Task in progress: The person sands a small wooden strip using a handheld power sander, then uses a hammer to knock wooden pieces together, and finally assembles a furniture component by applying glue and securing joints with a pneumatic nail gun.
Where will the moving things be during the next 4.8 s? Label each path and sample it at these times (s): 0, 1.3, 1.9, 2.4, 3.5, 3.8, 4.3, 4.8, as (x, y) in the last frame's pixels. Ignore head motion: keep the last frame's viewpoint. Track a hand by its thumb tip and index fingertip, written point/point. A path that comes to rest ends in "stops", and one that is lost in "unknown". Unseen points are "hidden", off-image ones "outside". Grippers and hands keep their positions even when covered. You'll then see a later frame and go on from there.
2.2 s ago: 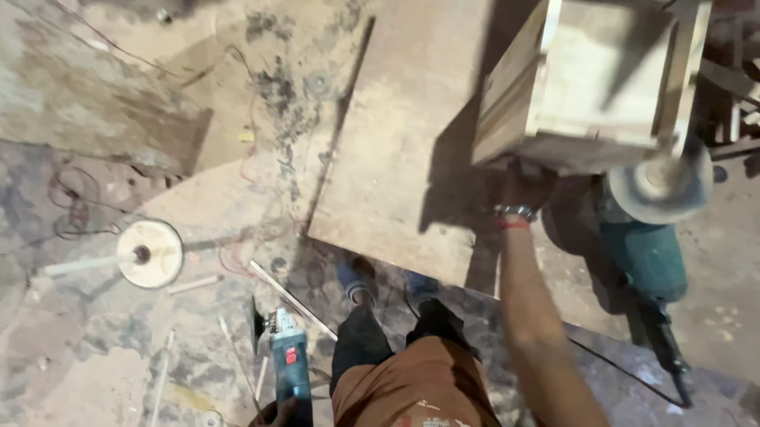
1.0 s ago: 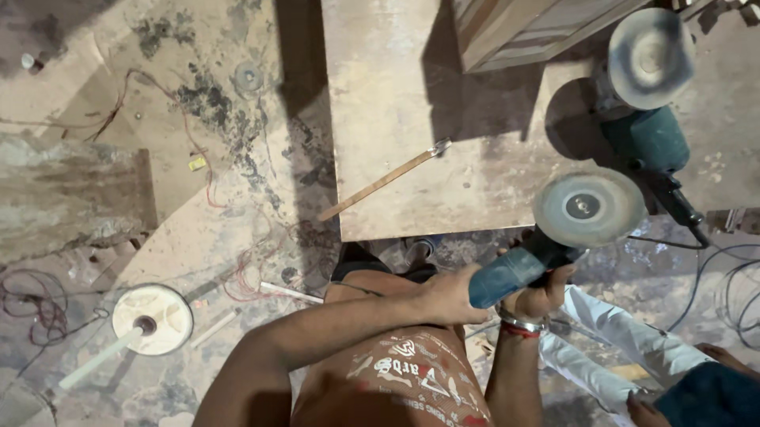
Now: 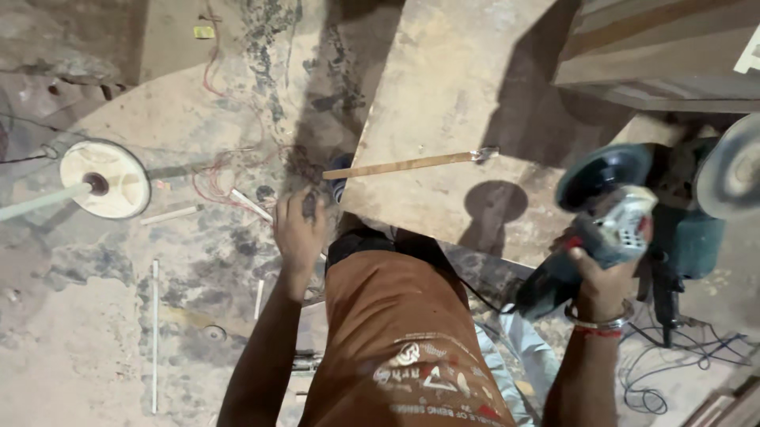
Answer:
small blue angle grinder sander: (600, 235) (506, 219) (504, 220) (522, 214) (493, 217) (498, 219) (504, 219) (469, 217)
thin wooden strip: (410, 164) (406, 184) (407, 184) (406, 187) (403, 186) (406, 185) (409, 186) (403, 175)
left hand: (323, 203)/(308, 187) (344, 204)/(332, 214) (343, 207)/(341, 204) (346, 205)/(337, 210) (343, 205)/(336, 209) (340, 206)/(334, 212) (343, 210)/(337, 210) (343, 202)/(333, 209)
right hand: (577, 254)/(616, 218) (488, 241)/(518, 194) (486, 240)/(514, 194) (503, 233)/(531, 190) (480, 239)/(504, 191) (484, 239)/(513, 192) (487, 235)/(515, 191) (458, 240)/(482, 185)

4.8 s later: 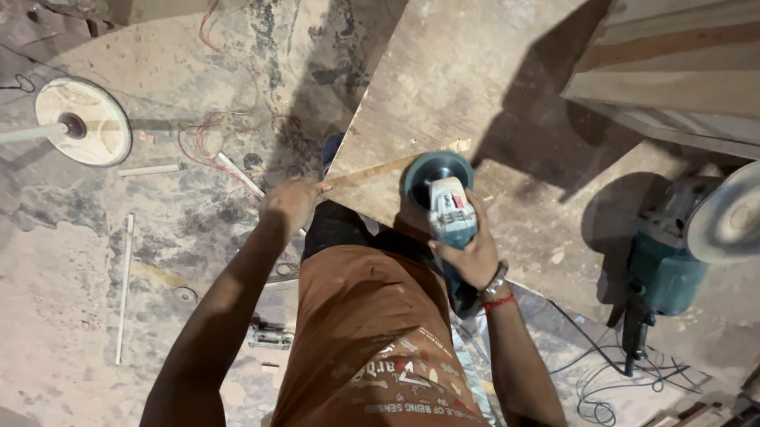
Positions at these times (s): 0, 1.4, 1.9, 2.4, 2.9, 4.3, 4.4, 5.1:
small blue angle grinder sander: (451, 223) (491, 221) (481, 219) (486, 218) (508, 224) (494, 224) (476, 227) (490, 222)
thin wooden strip: (392, 166) (399, 176) (396, 178) (398, 177) (405, 179) stops
left hand: (324, 187)/(313, 192) (363, 193)/(379, 182) (366, 191)/(380, 181) (366, 192)/(382, 179) (374, 192)/(388, 180) stops
right hand: (436, 245)/(470, 192) (475, 239)/(508, 194) (465, 238)/(497, 188) (473, 235)/(505, 187) (486, 239)/(523, 198) (477, 241)/(511, 202) (463, 245)/(495, 200) (478, 242)/(509, 193)

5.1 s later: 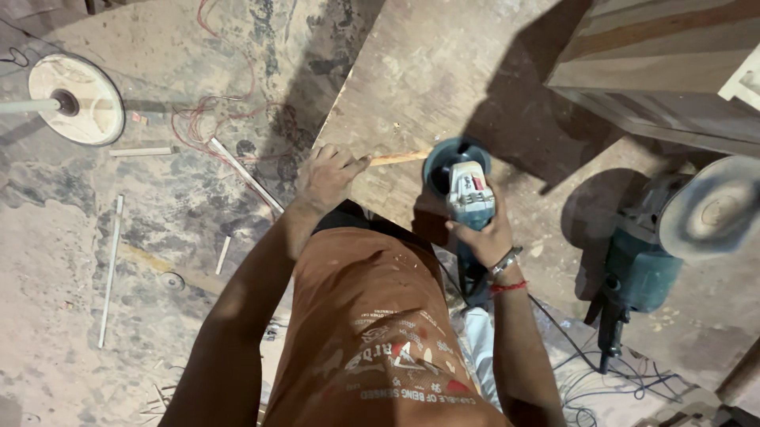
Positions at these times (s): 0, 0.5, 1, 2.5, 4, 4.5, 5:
small blue angle grinder sander: (469, 208) (459, 203) (474, 204) (510, 242) (461, 221) (520, 220) (514, 227)
thin wooden strip: (392, 159) (387, 160) (383, 159) (378, 166) (376, 170) (380, 167) (383, 161)
left hand: (354, 170)/(371, 161) (354, 172)/(370, 160) (355, 169)/(369, 161) (376, 174)/(377, 163) stops
right hand: (456, 226)/(489, 180) (447, 220)/(481, 176) (459, 220)/(493, 177) (493, 255)/(533, 222) (446, 239)/(483, 191) (501, 229)/(545, 192) (498, 235)/(541, 203)

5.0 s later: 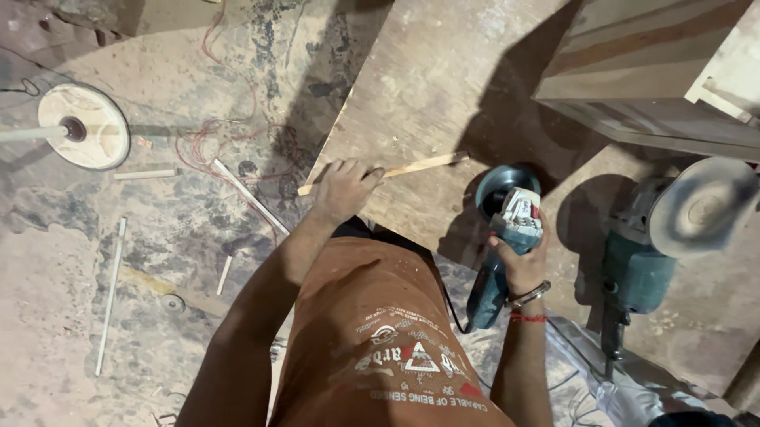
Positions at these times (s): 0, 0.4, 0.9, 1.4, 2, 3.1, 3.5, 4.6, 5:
small blue angle grinder sander: (511, 234) (504, 232) (451, 221) (503, 219) (490, 213) (455, 225) (515, 245) (465, 292) (458, 291)
thin wooden strip: (384, 173) (380, 170) (378, 170) (382, 170) (379, 170) (377, 183) (378, 181) (380, 176) (366, 175)
left hand: (380, 184)/(383, 170) (374, 178)/(379, 167) (374, 178)/(376, 168) (372, 176)/(379, 165) (373, 176)/(379, 165) (374, 193)/(377, 181) (370, 189)/(374, 181) (389, 184)/(399, 173) (391, 195)/(400, 183)
right hand: (496, 241)/(536, 209) (486, 243)/(527, 207) (435, 239)/(467, 191) (486, 228)/(524, 192) (474, 226)/(512, 185) (438, 241)/(473, 200) (501, 253)/(539, 226) (484, 301)/(467, 270) (478, 293)/(456, 266)

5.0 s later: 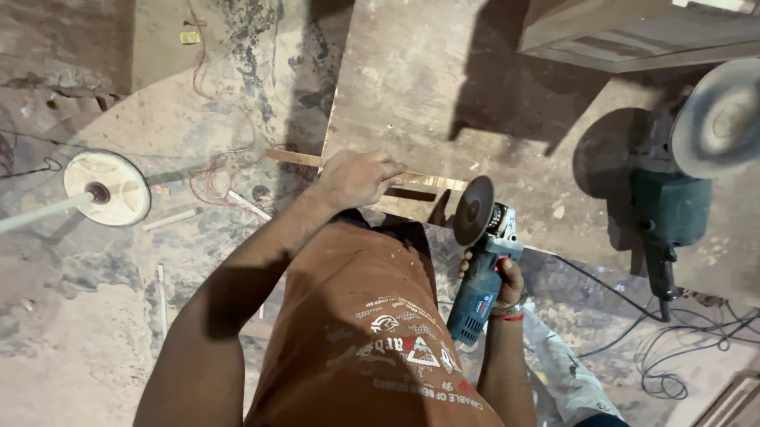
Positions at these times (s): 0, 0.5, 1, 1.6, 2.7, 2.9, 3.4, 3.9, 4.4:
small blue angle grinder sander: (487, 263) (482, 253) (481, 256) (482, 258) (484, 254) (485, 254) (488, 254) (487, 250) (506, 255)
thin wooden strip: (368, 170) (359, 173) (357, 175) (353, 177) (354, 176) (357, 176) (356, 180) (356, 181) (385, 177)
left hand: (397, 183)/(404, 170) (384, 184)/(400, 172) (385, 189)/(394, 178) (383, 187)/(394, 175) (384, 188)/(396, 174) (384, 189)/(396, 174) (389, 191)/(394, 177) (380, 190)/(393, 175) (398, 178)/(412, 159)
right hand: (508, 261)/(479, 239) (503, 255)/(471, 235) (503, 258)/(470, 238) (502, 259)/(469, 238) (503, 254)/(472, 234) (504, 254)/(472, 234) (509, 254)/(475, 236) (508, 251)/(474, 235) (531, 264)/(498, 232)

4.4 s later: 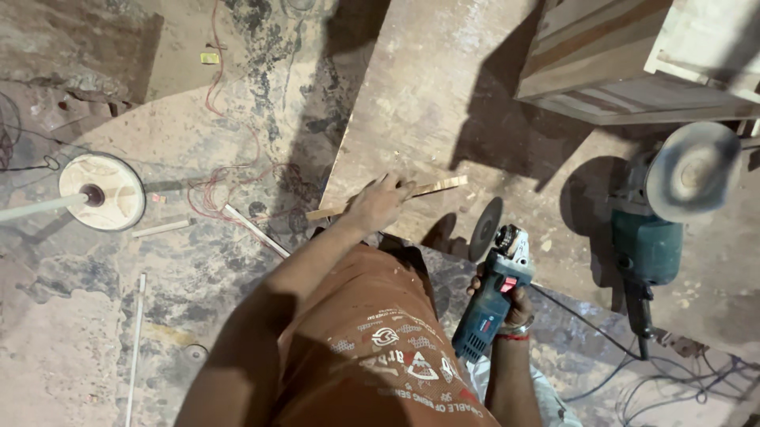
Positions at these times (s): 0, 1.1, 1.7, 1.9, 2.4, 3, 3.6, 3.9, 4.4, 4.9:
small blue angle grinder sander: (496, 280) (437, 251) (467, 250) (442, 249) (464, 248) (440, 246) (452, 253) (484, 267) (508, 288) (499, 292)
thin wooden strip: (387, 198) (397, 199) (398, 197) (398, 196) (401, 195) (399, 196) (400, 196) (404, 196) (393, 195) (393, 199)
left hand: (400, 200)/(414, 184) (338, 200)/(321, 195) (338, 198)/(319, 196) (341, 197)/(319, 198) (338, 198)/(321, 197) (343, 197)/(319, 194) (344, 198)/(321, 190) (378, 205)/(358, 166) (413, 202)/(412, 185) (419, 202)/(432, 187)
right hand: (519, 290)/(490, 258) (421, 266)/(459, 224) (449, 260)/(489, 228) (429, 263)/(467, 225) (447, 257)/(488, 224) (426, 260)/(466, 222) (436, 271)/(478, 231) (461, 279)/(515, 250) (507, 297)/(522, 272) (532, 286)/(493, 266)

